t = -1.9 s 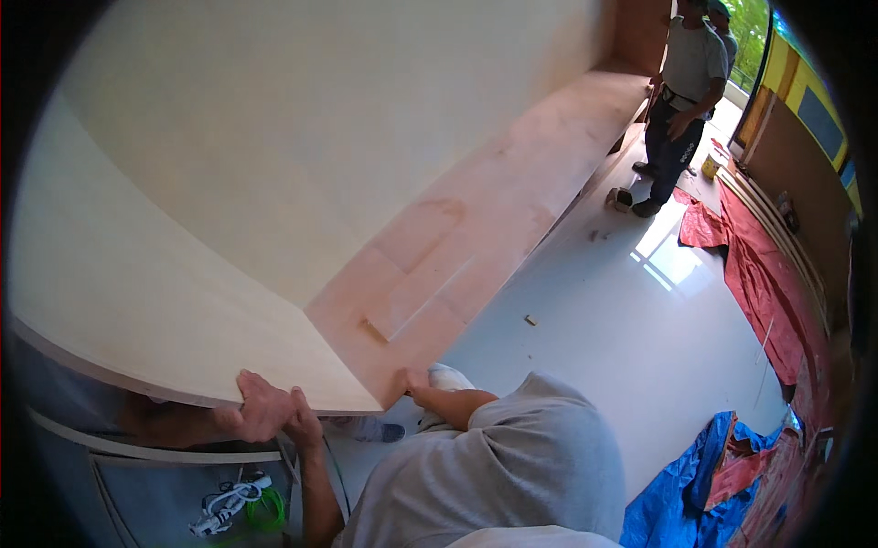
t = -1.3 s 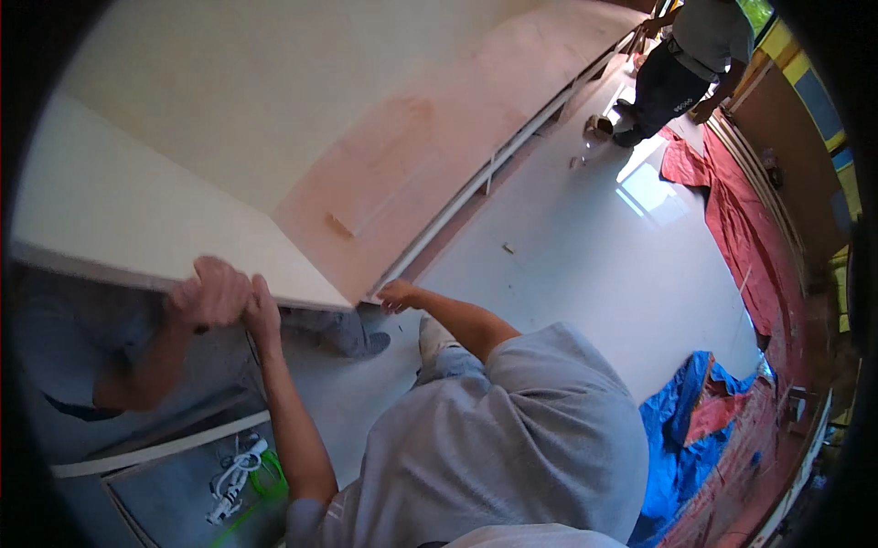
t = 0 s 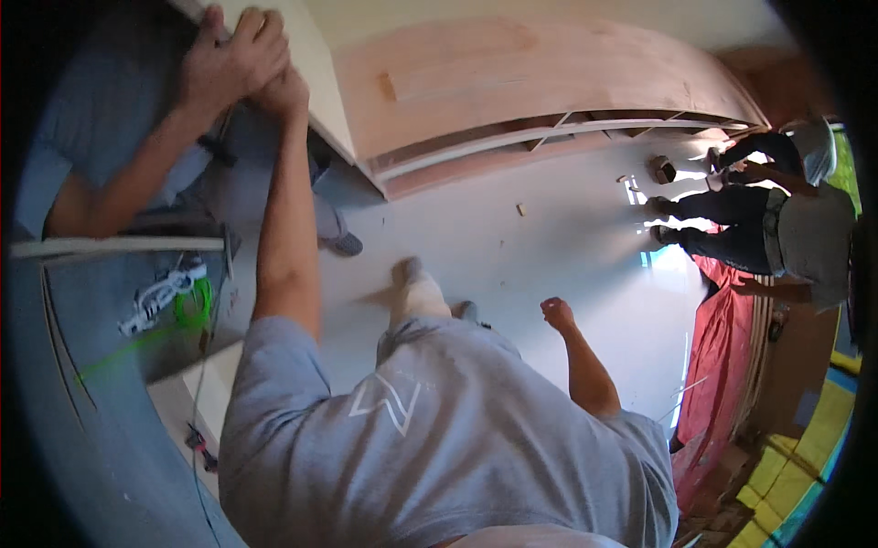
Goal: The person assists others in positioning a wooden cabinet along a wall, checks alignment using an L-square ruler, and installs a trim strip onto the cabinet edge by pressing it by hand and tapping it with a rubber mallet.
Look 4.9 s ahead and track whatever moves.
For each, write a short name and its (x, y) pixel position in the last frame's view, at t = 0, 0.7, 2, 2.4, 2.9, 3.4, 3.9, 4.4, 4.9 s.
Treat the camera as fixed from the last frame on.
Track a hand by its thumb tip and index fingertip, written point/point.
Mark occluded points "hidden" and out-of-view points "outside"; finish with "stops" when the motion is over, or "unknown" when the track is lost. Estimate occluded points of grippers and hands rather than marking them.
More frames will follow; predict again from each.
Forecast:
large wooden cabinet: (508, 68) (538, 67) (533, 65) (521, 60) (522, 66) (553, 70) (557, 58) (554, 57) (549, 57)
left hand: (287, 47)/(274, 40) (285, 60)/(262, 61) (277, 52)/(255, 64) (283, 83)/(276, 100) (325, 118)/(316, 126) (326, 134)/(327, 141) (292, 103)/(290, 113) (290, 109)/(285, 122) (291, 111)/(281, 125)
right hand: (540, 305)/(544, 305) (537, 336)/(543, 335) (528, 320)/(533, 322) (513, 317)/(516, 315) (531, 340)/(532, 343) (524, 310)/(527, 313) (518, 336)/(519, 341) (519, 328)/(520, 331) (520, 329)/(522, 332)

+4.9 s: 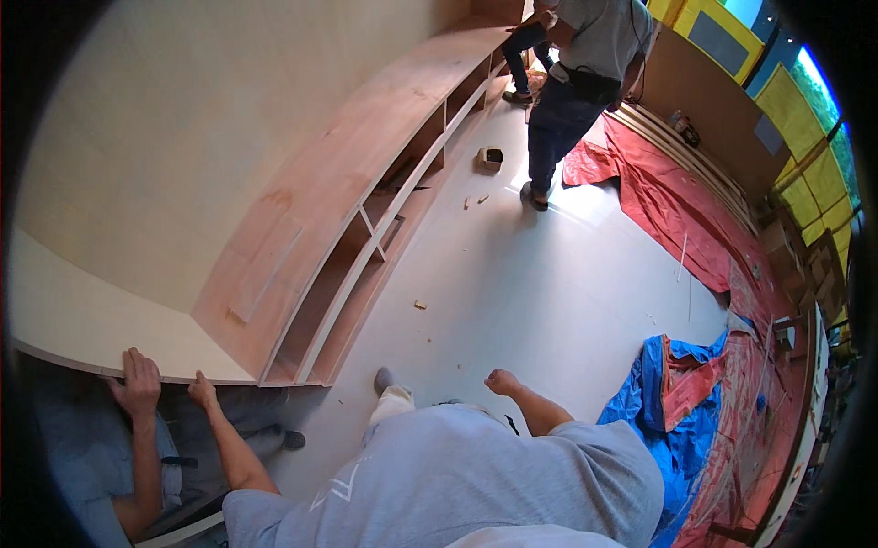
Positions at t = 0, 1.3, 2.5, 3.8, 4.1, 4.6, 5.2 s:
large wooden cabinet: (322, 178) (314, 190) (318, 214) (324, 201) (324, 208) (319, 212) (307, 223)
left hand: (198, 367)/(201, 381) (197, 374)/(198, 381) (266, 419)/(278, 414) (293, 380)/(297, 373) (283, 378)/(288, 373) (270, 363)/(277, 359) (285, 348)/(286, 349)
right hand: (485, 382)/(491, 382) (486, 381)/(492, 380) (386, 308)/(372, 322) (338, 287)/(326, 296) (337, 277)/(325, 285) (321, 284)/(332, 278) (321, 277)/(322, 284)

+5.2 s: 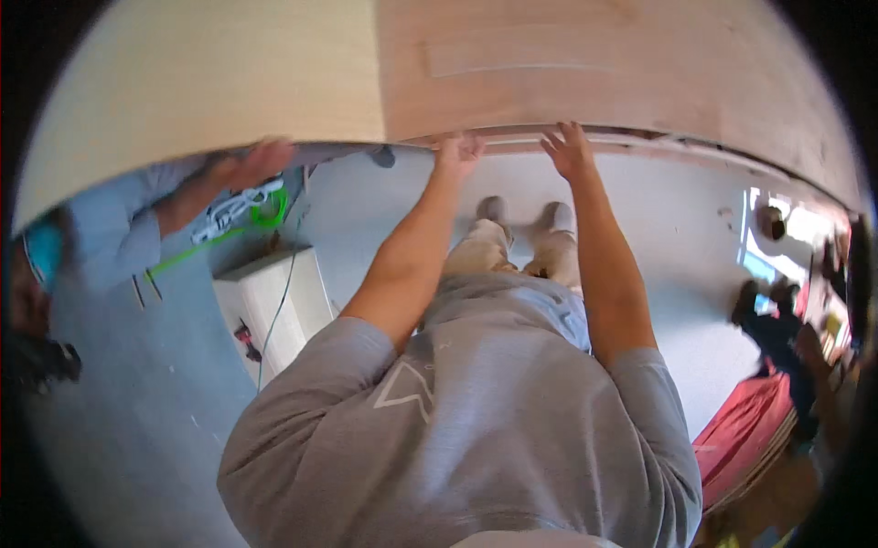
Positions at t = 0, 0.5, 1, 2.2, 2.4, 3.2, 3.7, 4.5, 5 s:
large wooden cabinet: (631, 62) (618, 54) (664, 38) (830, 162) stops
left hand: (464, 130)/(464, 129) (415, 143)/(417, 140) (429, 116)/(436, 116) (619, 284)/(620, 275) (640, 293)/(640, 286) (601, 309)/(597, 306) (613, 354)/(609, 351) (606, 370)/(598, 365) (589, 361)/(584, 361)
right hand: (579, 123)/(570, 118) (577, 184)/(576, 180) (580, 329)/(581, 328) (564, 398)/(559, 397) (588, 404)/(584, 400) (698, 353)/(696, 353) (664, 385)/(662, 387) (701, 381)/(698, 378) (703, 374)/(701, 372)

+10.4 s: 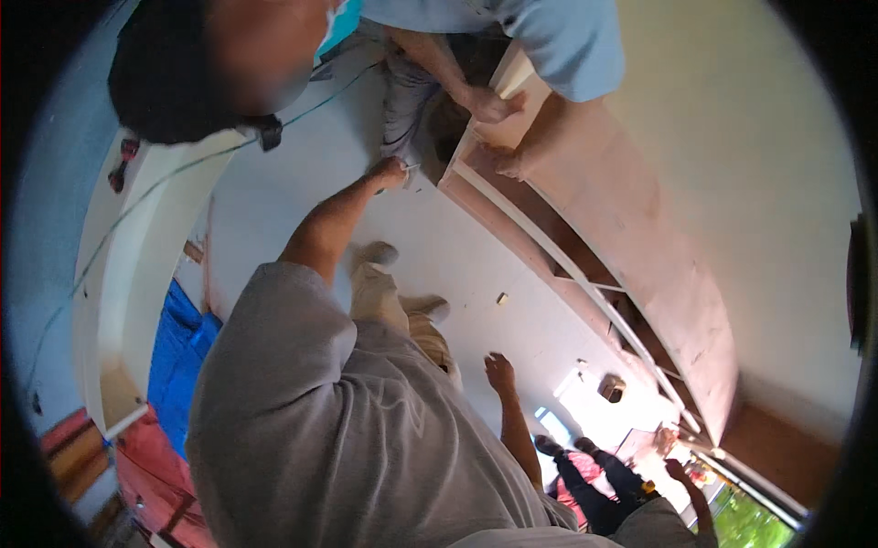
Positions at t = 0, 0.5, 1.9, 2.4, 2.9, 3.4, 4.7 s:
metal L-square ruler: (409, 171) (425, 155) (388, 175) (402, 130) (415, 88) (420, 162) (337, 248)
left hand: (403, 176)/(397, 175) (423, 146)/(417, 144) (443, 124)/(435, 124) (454, 113)/(462, 105) (454, 125)/(454, 119) (414, 156)/(417, 158) (350, 305)/(356, 305)
right hand: (484, 359)/(487, 350) (420, 379)/(423, 374) (399, 378)/(400, 376) (396, 374)/(398, 372) (495, 239)/(498, 228) (484, 213)/(486, 202) (354, 317)/(380, 308)

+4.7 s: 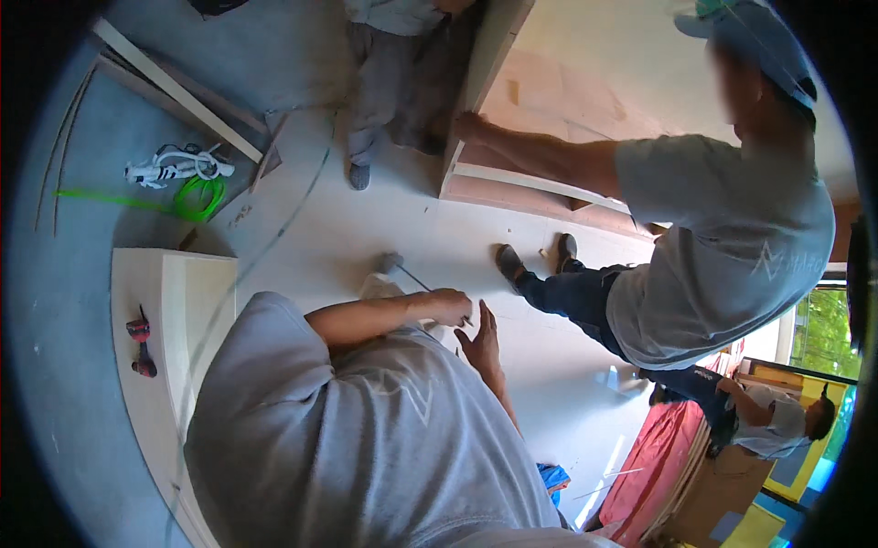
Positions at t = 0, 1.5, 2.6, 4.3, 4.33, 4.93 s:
metal L-square ruler: (417, 282) (448, 348) (444, 350) (450, 348) (447, 344) (448, 336)
left hand: (458, 322)/(461, 320) (460, 151)/(461, 152) (460, 147)/(455, 152) (468, 173)/(465, 165) (464, 175)/(461, 167) (421, 217)/(422, 217)
right hand: (466, 332)/(484, 311) (433, 375)/(429, 376) (430, 379)/(426, 380) (435, 371)/(431, 373) stops

